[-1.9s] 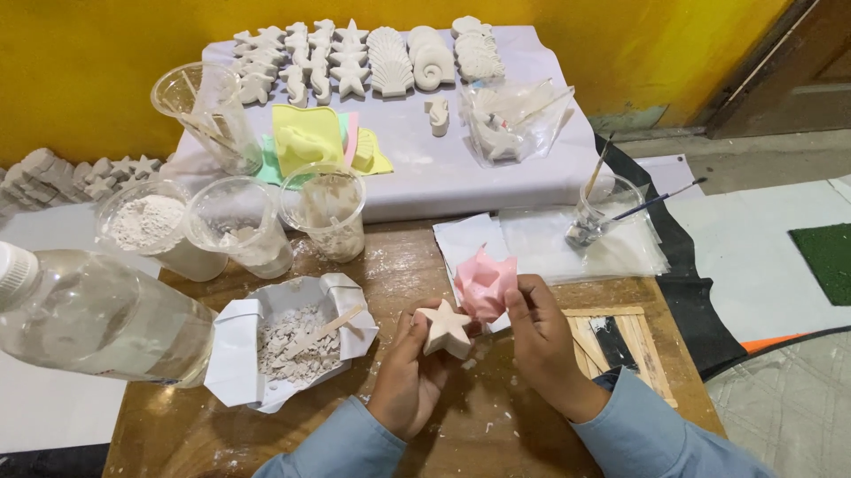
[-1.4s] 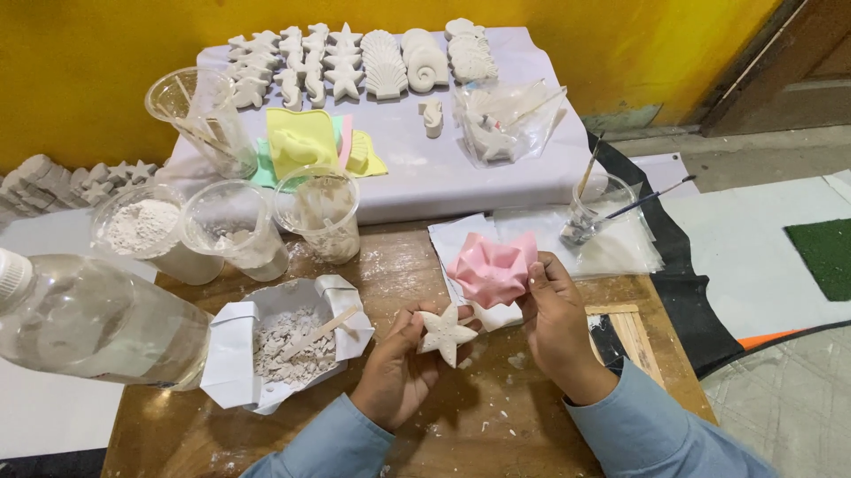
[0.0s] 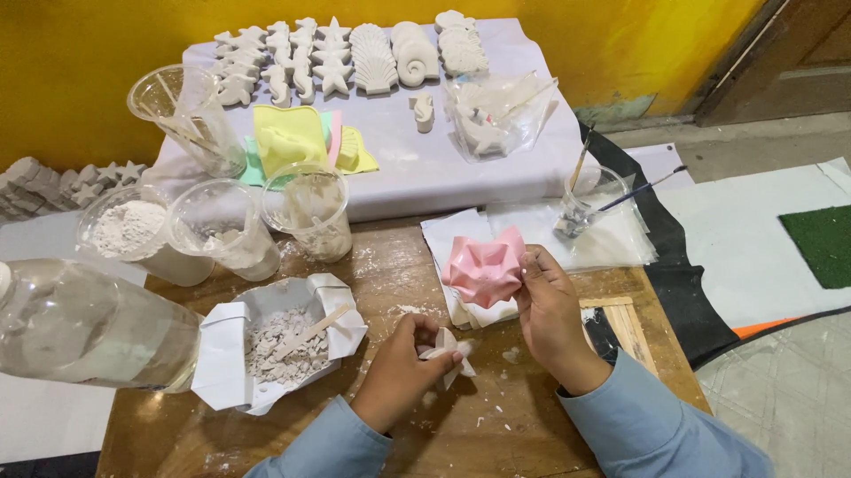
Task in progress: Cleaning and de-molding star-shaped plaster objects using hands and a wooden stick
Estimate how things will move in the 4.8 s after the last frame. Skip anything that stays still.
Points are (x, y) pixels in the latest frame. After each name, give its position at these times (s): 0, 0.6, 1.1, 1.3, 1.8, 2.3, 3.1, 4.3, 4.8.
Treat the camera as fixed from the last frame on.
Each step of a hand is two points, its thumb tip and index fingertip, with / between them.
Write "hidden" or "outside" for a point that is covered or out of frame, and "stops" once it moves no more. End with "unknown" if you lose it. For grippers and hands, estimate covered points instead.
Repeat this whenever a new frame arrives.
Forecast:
pink silicone star mold: (484, 268) (483, 270) (482, 271) (484, 268) (455, 323) (445, 321) (451, 339) (441, 335) (441, 323)
left hand: (459, 354)/(438, 333) (471, 389)/(447, 336) (456, 384)/(442, 315) (475, 392)/(441, 312) (417, 332)/(425, 292) (419, 325)/(408, 302) (446, 355)/(431, 350) (418, 336)/(401, 309) (444, 344)/(423, 307)
right hand: (525, 254)/(512, 269) (526, 254)/(506, 270) (524, 256)/(505, 269) (527, 255)/(508, 265) (501, 291)/(488, 316) (466, 313)/(466, 305) (473, 316)/(460, 289) (464, 341)/(478, 304) (544, 296)/(539, 289)

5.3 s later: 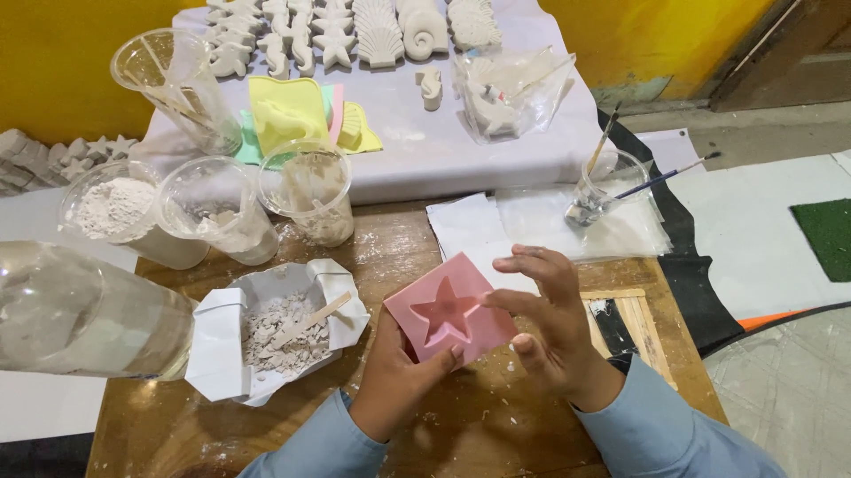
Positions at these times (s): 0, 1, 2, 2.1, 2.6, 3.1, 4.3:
pink silicone star mold: (448, 313) (449, 335) (462, 338) (463, 342) (464, 346) (452, 331) (499, 223)
left hand: (458, 347)/(431, 297) (412, 317)/(432, 316) (438, 339)/(443, 318) (440, 342)/(443, 316) (438, 344)/(443, 314) (438, 337)/(424, 323) (415, 320)/(405, 292)
right hand: (521, 338)/(483, 304) (484, 312)/(476, 319) (488, 303)/(480, 307) (485, 305)/(477, 310) (485, 305)/(476, 310) (481, 312)/(477, 308) (523, 244)/(532, 243)

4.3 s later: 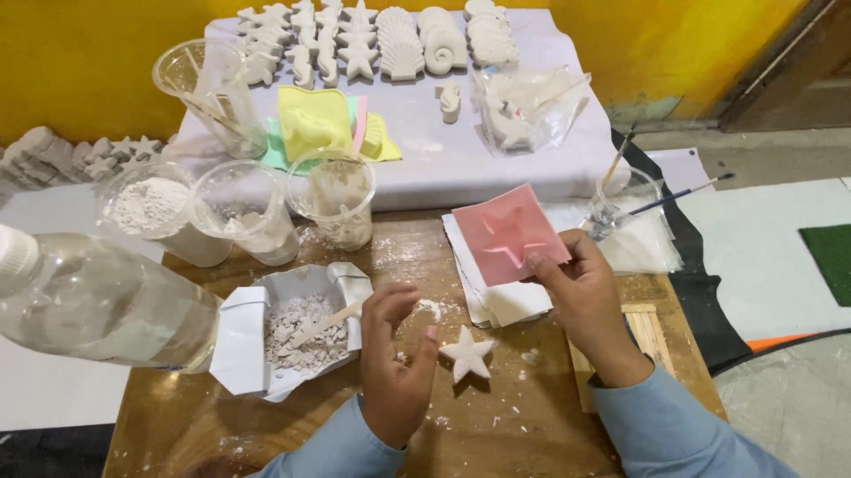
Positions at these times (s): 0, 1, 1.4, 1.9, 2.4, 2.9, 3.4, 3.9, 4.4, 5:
white plaster star: hidden hidden (466, 355) (468, 343) (465, 326) (476, 315) (478, 331) (456, 339) (441, 326) (470, 375)
pink silicone star mold: (511, 235) (381, 122) stops
wooden craft stick: (573, 311) (573, 311) (573, 311) (573, 311) (573, 311) (573, 311) (573, 311) (573, 311) (568, 304) (511, 284)
left hand: (428, 328)/(419, 300) (417, 332)/(425, 312) (478, 393)/(454, 311) (465, 369)/(454, 303) (462, 342)/(452, 307) (453, 341)/(434, 315) (432, 313)/(476, 311) (431, 319)/(448, 317) (421, 316)/(420, 330) (488, 422)/(493, 348)
right hand: (533, 256)/(542, 256) (425, 150)/(405, 131) (475, 269)/(470, 227) (507, 288)/(506, 263) (470, 335)/(458, 309) (481, 333)/(481, 303) (482, 349)/(488, 310) (503, 392)/(491, 315) (568, 324)/(584, 325) (516, 300)/(513, 306)

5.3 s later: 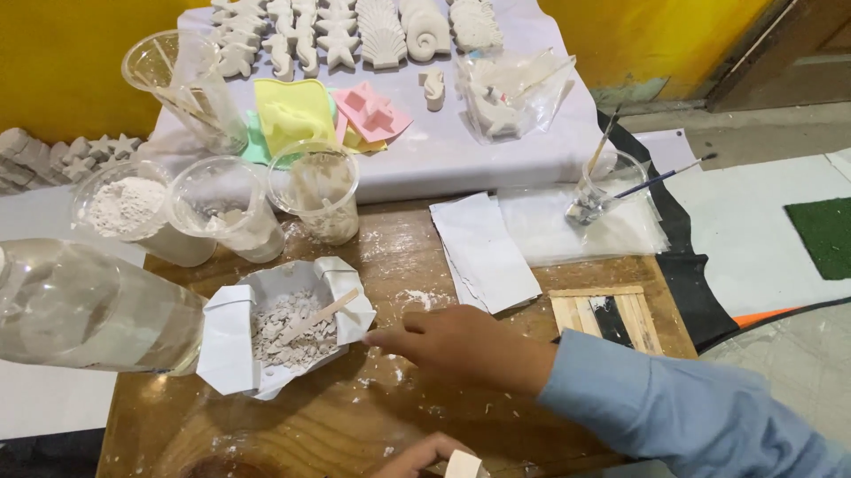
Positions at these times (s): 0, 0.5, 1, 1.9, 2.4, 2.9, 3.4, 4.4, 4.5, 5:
white plaster star: (463, 466) (391, 430) (448, 322) (440, 327) (440, 327) (440, 335) (440, 331) (432, 329) (433, 333) (432, 344)
wooden craft stick: (512, 279) (522, 295) (537, 319) (489, 304) (480, 308) (485, 308) (478, 324) (479, 330) (482, 324) (475, 321)
folded paper tray of plaster scraps: (287, 327) (360, 328) (423, 334) stops
left hand: outside/(470, 460) (363, 449)/(407, 375) (442, 319)/(471, 311) (430, 358)/(440, 285) (436, 354)/(441, 288) (432, 360)/(444, 289) (430, 358)/(442, 286) (435, 363)/(424, 301) (442, 373)/(418, 310) (463, 381)/(414, 330)
right hand: (423, 349)/(369, 336) (457, 340)/(417, 343) (536, 329)/(494, 290) (505, 314)/(491, 293) (503, 322)/(494, 303) (507, 324)/(494, 307) (500, 337)/(488, 324) (500, 337)/(492, 318) (508, 333)/(498, 316) (502, 336)/(493, 319)

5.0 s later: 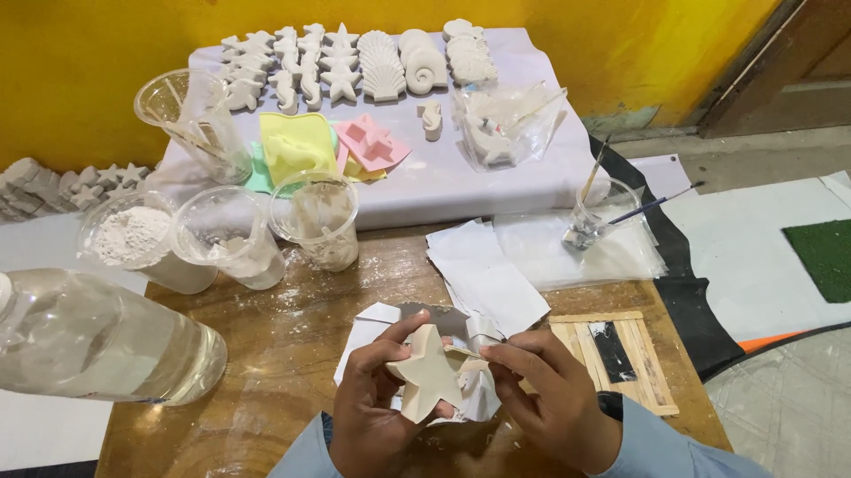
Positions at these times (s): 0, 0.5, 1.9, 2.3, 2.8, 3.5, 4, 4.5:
white plaster star: (427, 373) (429, 370) (423, 357) (418, 357) (419, 350) (429, 359) (429, 357) (432, 344)
wooden craft stick: (467, 352) (462, 353) (454, 378) (454, 387) (455, 382) (460, 359) (460, 355) (463, 351)
left hand: (459, 411)/(409, 359) (459, 403)/(410, 359) (446, 399)/(401, 346) (442, 392)/(396, 346) (441, 388)/(394, 338) (455, 404)/(412, 341) (449, 397)/(411, 340) (445, 384)/(420, 323)
right hand: (497, 364)/(488, 347) (492, 366)/(483, 348) (492, 377)/(478, 368) (488, 386)/(477, 378) (482, 384)/(476, 376) (488, 367)/(480, 353) (487, 367)/(479, 351) (485, 360)/(476, 343)

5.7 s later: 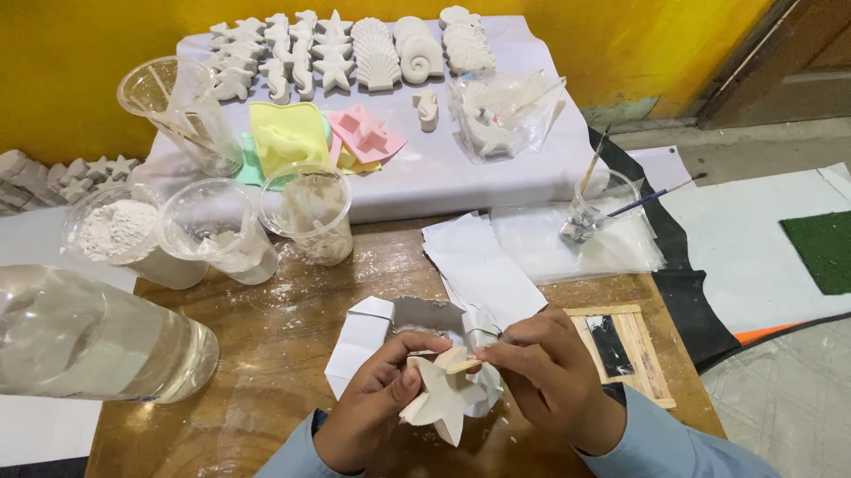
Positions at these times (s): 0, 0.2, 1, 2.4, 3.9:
white plaster star: (441, 393) (434, 384) (450, 381) (453, 376) (453, 364)
wooden craft stick: (464, 365) (460, 380) (470, 338) (466, 351) (453, 405)
left hand: (416, 371)/(446, 349) (407, 363)/(440, 342) (425, 381)/(441, 340) (441, 391)/(433, 319) (451, 393)/(424, 349)
right hand: (497, 354)/(481, 346) (495, 364)/(474, 363) (502, 347)/(491, 328) (497, 356)/(487, 343) (487, 408)/(474, 395)

